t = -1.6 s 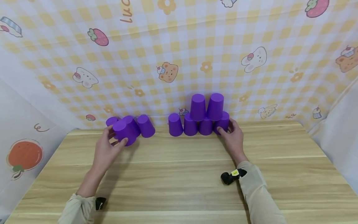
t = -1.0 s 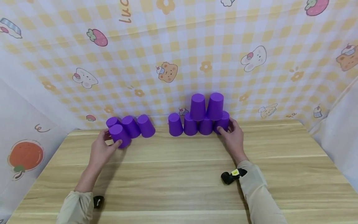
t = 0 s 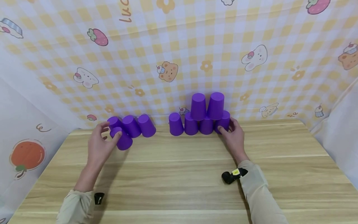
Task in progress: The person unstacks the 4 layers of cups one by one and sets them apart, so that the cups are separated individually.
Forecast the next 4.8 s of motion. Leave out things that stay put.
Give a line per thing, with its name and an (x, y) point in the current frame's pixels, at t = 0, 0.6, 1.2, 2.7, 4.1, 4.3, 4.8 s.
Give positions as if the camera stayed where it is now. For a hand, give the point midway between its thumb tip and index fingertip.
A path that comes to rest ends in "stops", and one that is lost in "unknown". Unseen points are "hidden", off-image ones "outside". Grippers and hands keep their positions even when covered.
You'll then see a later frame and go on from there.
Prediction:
purple plastic cup: (199, 106) (199, 106) (199, 106) (199, 106) (162, 118) (153, 124) (141, 134)
left hand: (110, 129) (150, 113) (184, 108) (197, 99) (158, 113) (148, 119) (135, 130)

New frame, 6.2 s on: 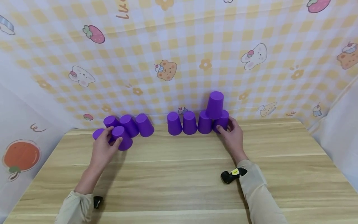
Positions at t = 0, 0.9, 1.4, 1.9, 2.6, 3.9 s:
left hand: (113, 134) (122, 121) (156, 116) (183, 111) (204, 104) (211, 99)

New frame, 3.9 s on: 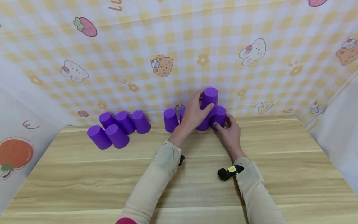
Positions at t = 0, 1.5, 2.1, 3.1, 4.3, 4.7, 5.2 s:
purple plastic cup: (210, 100) (162, 112) (141, 126) (132, 136) (127, 135) stops
left hand: (208, 96) (158, 109) (136, 124) (127, 134) (152, 122) (157, 116) (164, 113)

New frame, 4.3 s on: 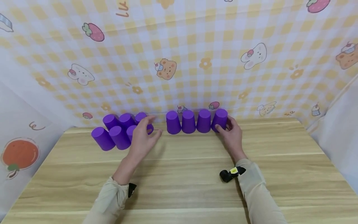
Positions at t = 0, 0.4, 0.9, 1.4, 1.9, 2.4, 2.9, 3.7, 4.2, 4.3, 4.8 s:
purple plastic cup: (173, 123) (173, 123) (174, 122) (174, 122) (171, 121) (163, 123) (148, 134) (120, 153) (107, 154) stops
left hand: (156, 124) (161, 117) (167, 115) (171, 116) (168, 115) (160, 118) (142, 130) (112, 149) (99, 150) stops

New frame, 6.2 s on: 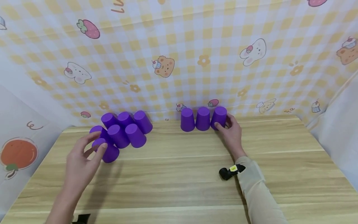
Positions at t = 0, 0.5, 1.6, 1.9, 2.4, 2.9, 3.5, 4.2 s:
purple plastic cup: (187, 119) (187, 119) (187, 119) (187, 119) (188, 120) (179, 121) (163, 120) (159, 121)
left hand: (100, 140) (138, 135) (176, 121) (181, 117) (186, 114) (177, 115) (160, 114) (154, 115)

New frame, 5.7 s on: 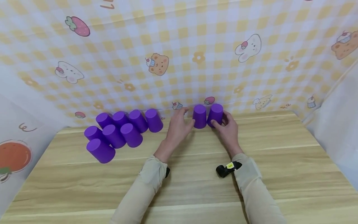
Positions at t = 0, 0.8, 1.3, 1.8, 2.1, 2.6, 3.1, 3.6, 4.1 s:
purple plastic cup: (200, 116) (199, 116) (198, 117) (192, 118) (186, 120) (180, 121) (177, 122) (174, 123) (170, 124)
left hand: (190, 115) (197, 112) (197, 113) (189, 113) (183, 115) (178, 117) (174, 117) (170, 117) (166, 120)

